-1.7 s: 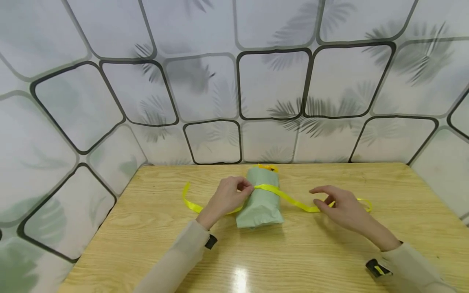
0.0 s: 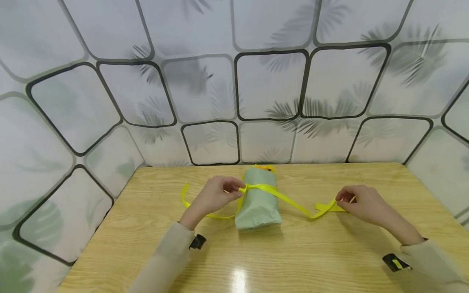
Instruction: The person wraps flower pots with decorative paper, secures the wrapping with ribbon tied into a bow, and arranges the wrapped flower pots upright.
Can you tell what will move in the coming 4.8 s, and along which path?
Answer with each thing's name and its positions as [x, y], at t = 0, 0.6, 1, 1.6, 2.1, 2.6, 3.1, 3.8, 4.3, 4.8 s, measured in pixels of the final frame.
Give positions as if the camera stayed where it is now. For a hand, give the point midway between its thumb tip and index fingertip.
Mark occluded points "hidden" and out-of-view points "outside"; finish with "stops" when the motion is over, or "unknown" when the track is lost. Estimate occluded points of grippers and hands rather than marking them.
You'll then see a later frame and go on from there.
yellow satin ribbon: [262, 187] [263, 187] [263, 187] [262, 187] [263, 187] [259, 187] [246, 184] [247, 184] [251, 182] [252, 182]
left hand: [244, 191] [243, 182] [244, 179] [241, 180] [240, 180] [238, 177] [242, 176] [243, 174] [229, 175] [219, 200]
right hand: [334, 202] [343, 195] [344, 170] [335, 159] [305, 161] [264, 169] [249, 180] [250, 180] [255, 176] [259, 173]

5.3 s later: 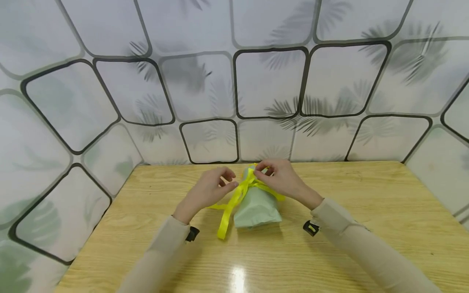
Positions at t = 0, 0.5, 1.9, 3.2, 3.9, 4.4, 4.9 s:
left hand: [237, 185] [233, 181] [234, 186] [239, 187] [246, 194] [251, 187] [248, 184]

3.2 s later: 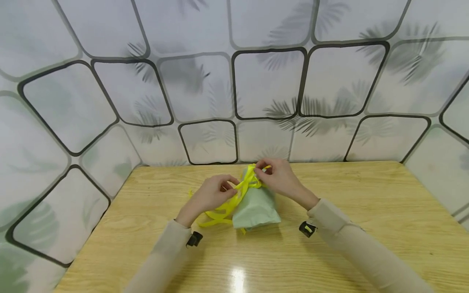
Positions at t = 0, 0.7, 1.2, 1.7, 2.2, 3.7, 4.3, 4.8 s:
left hand: [238, 188] [245, 194] [250, 187] [247, 185] [248, 186] [229, 183] [229, 189] [228, 192]
right hand: [254, 171] [250, 172] [248, 174] [250, 178] [249, 181] [265, 174] [271, 179] [274, 181]

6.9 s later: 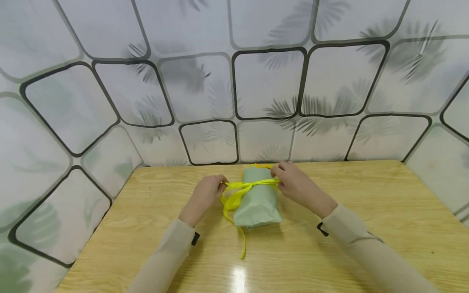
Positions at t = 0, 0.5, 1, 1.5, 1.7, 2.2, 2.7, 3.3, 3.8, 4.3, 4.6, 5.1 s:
yellow satin ribbon: [248, 185] [249, 185] [248, 185] [248, 183] [249, 183] [249, 182] [250, 182] [249, 183] [258, 181] stops
left hand: [227, 185] [225, 190] [222, 190] [217, 183] [218, 194] [233, 199] [227, 191] [240, 177] [251, 181] [240, 194] [237, 193] [233, 200]
right hand: [277, 179] [280, 184] [280, 186] [280, 188] [279, 183] [282, 179] [278, 187] [265, 199] [271, 201] [297, 205] [305, 212] [293, 194]

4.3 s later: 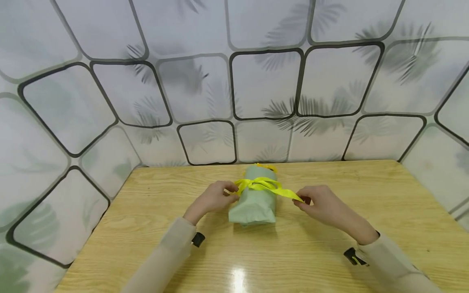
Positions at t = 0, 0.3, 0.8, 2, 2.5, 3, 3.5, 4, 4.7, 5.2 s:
yellow satin ribbon: [258, 183] [257, 183] [256, 183] [255, 183] [258, 184] [258, 184] [255, 196] [255, 203] stops
pot of yellow flowers wrapped in green paper: [256, 197] [256, 197] [256, 197] [257, 196] [260, 196] [258, 180] [255, 176] [254, 182] stops
left hand: [238, 194] [235, 192] [231, 200] [238, 200] [247, 201] [248, 186] [245, 181] [246, 188] [247, 190] [242, 195]
right hand: [294, 204] [302, 211] [291, 193] [272, 196] [273, 196] [270, 184] [268, 179] [269, 188] stops

